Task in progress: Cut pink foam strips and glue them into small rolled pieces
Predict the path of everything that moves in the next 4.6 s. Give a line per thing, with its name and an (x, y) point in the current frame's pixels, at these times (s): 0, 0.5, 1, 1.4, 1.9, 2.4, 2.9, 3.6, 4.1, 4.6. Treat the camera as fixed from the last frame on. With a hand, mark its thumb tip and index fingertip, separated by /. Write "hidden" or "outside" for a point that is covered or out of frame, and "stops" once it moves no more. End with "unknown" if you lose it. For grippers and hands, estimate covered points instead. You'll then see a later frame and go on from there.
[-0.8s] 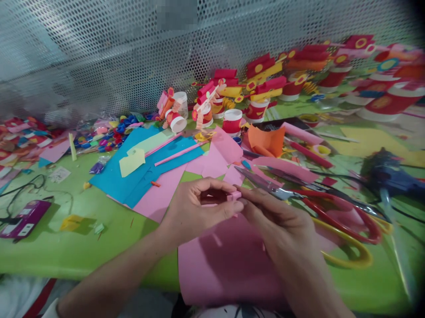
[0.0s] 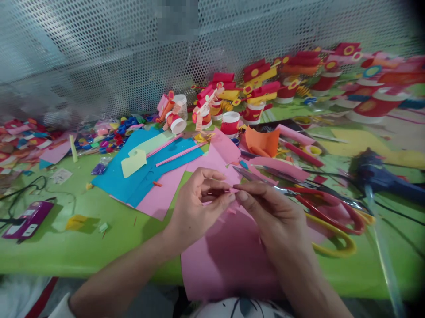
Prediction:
small folded pink piece: (233, 191) (233, 191) (226, 183) (227, 188) (225, 196) (235, 197) (235, 201) (231, 197) (232, 195) (231, 193)
left hand: (240, 196)/(223, 181) (238, 194)/(232, 192) (226, 183)/(224, 187) (227, 185)/(224, 192) (226, 192)/(220, 197) (236, 205)/(230, 199) (242, 208)/(226, 205) (237, 200)/(225, 199) (233, 194)/(226, 198) (234, 191)/(228, 195)
right hand: (236, 192)/(236, 191) (234, 189)/(231, 193) (231, 186)/(225, 182) (231, 190)/(229, 199) (227, 193)/(225, 200) (235, 191)/(238, 200) (237, 200)/(235, 207) (230, 204)/(232, 200) (230, 200)/(231, 197) (229, 196)/(229, 192)

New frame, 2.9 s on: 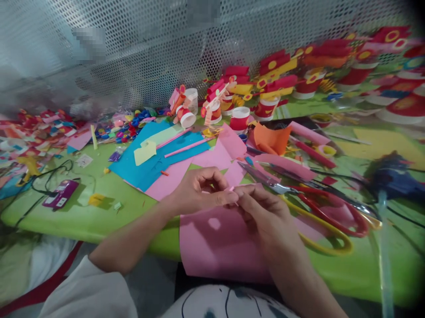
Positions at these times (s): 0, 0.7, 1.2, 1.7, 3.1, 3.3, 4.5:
small folded pink piece: (233, 192) (229, 188) (230, 186) (230, 184) (233, 181) stops
left hand: (238, 198)/(224, 194) (233, 191)/(224, 190) (231, 186)/(225, 188) (232, 182)/(227, 187) (237, 186)/(234, 188) (233, 178)/(234, 187) (238, 188)/(234, 182)
right hand: (234, 191)/(233, 198) (227, 193)/(230, 191) (229, 190)/(230, 188) (227, 187)/(229, 184) (239, 185)/(240, 186) (239, 185)/(241, 187) (236, 184)/(237, 183)

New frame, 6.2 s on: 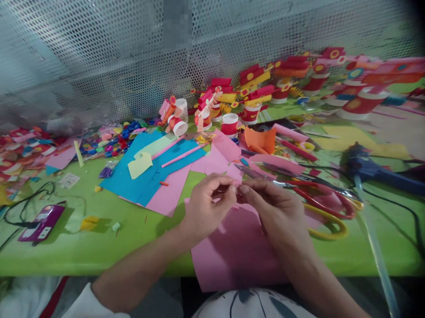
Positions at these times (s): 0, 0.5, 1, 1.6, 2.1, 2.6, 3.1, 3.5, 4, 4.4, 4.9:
small folded pink piece: (237, 185) (235, 182) (234, 189) (237, 191) (236, 190) (235, 188) (240, 185) (241, 184) (248, 189) (245, 190) (239, 189)
left hand: (237, 187)/(240, 186) (239, 187)/(235, 183) (233, 180)/(231, 177) (241, 187)/(233, 183) (238, 186)/(239, 189) (236, 184)/(237, 188) (244, 191)/(239, 181) (242, 189)/(239, 184) (247, 197)/(248, 188) (245, 194)/(238, 199) (245, 184)/(237, 192)
right hand: (239, 186)/(239, 187) (239, 185)/(238, 182) (235, 190)/(236, 187) (239, 189)/(237, 187) (236, 189)/(237, 185) (235, 190)/(236, 185) (241, 189)/(243, 181) (240, 189)/(242, 180) (247, 190)/(247, 186) (245, 193)/(245, 194) (241, 188)/(239, 188)

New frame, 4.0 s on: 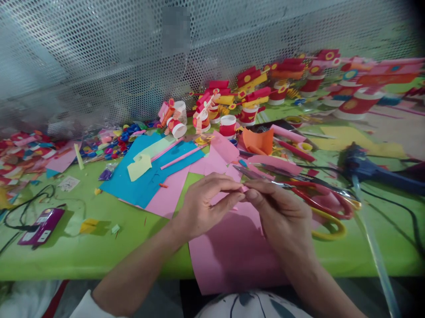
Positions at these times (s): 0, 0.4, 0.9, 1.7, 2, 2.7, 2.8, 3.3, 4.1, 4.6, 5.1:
small folded pink piece: (244, 190) (241, 191) (237, 190) (236, 192) (241, 194) (195, 170) (194, 170) (197, 168) stops
long pink strip: (181, 157) (181, 157) (181, 157) (181, 157) (181, 157) (181, 157) (181, 157) (181, 157) (181, 157) (185, 156) (173, 143)
left hand: (244, 198)/(245, 189) (242, 195)/(236, 200) (243, 185)/(235, 193) (239, 198)/(240, 195) (246, 201)/(241, 203) (196, 168)/(195, 174) (196, 168)/(195, 173) (200, 170)/(197, 168) (173, 162)/(176, 160) (168, 161)/(171, 159) (165, 142)/(160, 137)
right hand: (245, 191)/(244, 187) (243, 194)/(242, 195) (239, 189)/(237, 189) (238, 193)/(240, 190) (242, 195)/(247, 197) (236, 193)/(231, 187) (236, 194)/(231, 190) (239, 196)/(232, 192) (239, 196)/(232, 193) (235, 195)/(228, 193) (232, 195)/(224, 195)

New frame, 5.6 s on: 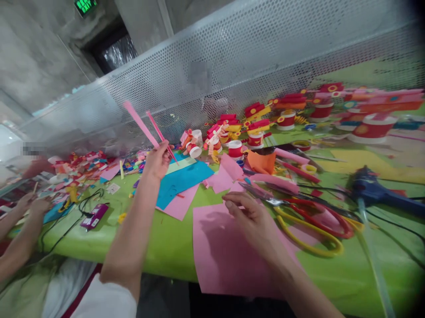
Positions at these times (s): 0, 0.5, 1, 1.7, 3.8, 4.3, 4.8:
long pink strip: (162, 137) (185, 187) (185, 191) (183, 159) (204, 182) (205, 181) (203, 192)
long pink strip: (143, 126) (155, 187) (195, 189) (194, 160) (212, 179) (211, 179) (222, 173)
large pink sheet: (234, 246) (234, 246) (234, 246) (217, 220) (225, 228) stops
left hand: (171, 143)/(174, 149) (196, 188)/(196, 196) (219, 208)/(223, 215) (208, 177)/(211, 178) (225, 191)/(232, 185) (227, 193)/(238, 193) (241, 207)/(241, 206)
right hand: (226, 200)/(222, 200) (218, 213)/(217, 213) (224, 213)/(222, 209) (230, 253)/(216, 241) (234, 213)/(233, 217) (234, 215)/(234, 223) (241, 207)/(242, 213)

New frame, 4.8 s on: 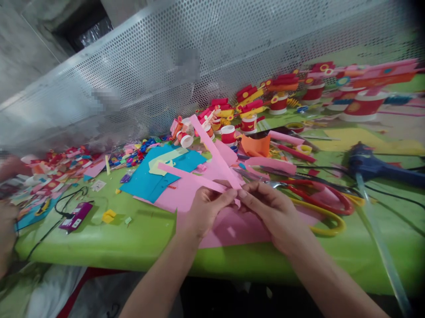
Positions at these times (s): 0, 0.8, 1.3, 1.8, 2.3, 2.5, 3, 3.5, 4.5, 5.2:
long pink strip: (215, 153) (246, 145) (245, 145) (238, 158) (238, 158) (237, 159) (242, 163) (247, 152) (251, 148) (252, 145)
left hand: (238, 190)/(237, 189) (235, 187)/(234, 187) (236, 188)/(233, 188) (233, 187)/(235, 193) (232, 188)/(235, 198) (232, 187)/(235, 199) (235, 189)/(236, 203) (235, 189)/(235, 202) (230, 189)/(234, 200) (233, 190)/(235, 199)
right hand: (238, 191)/(239, 198) (240, 189)/(241, 187) (235, 195)/(236, 189) (234, 197)/(236, 193) (234, 196)/(235, 191) (235, 194)/(236, 191) (240, 188)/(239, 195) (237, 188)/(240, 195) (234, 194)/(238, 196) (233, 194)/(236, 193)

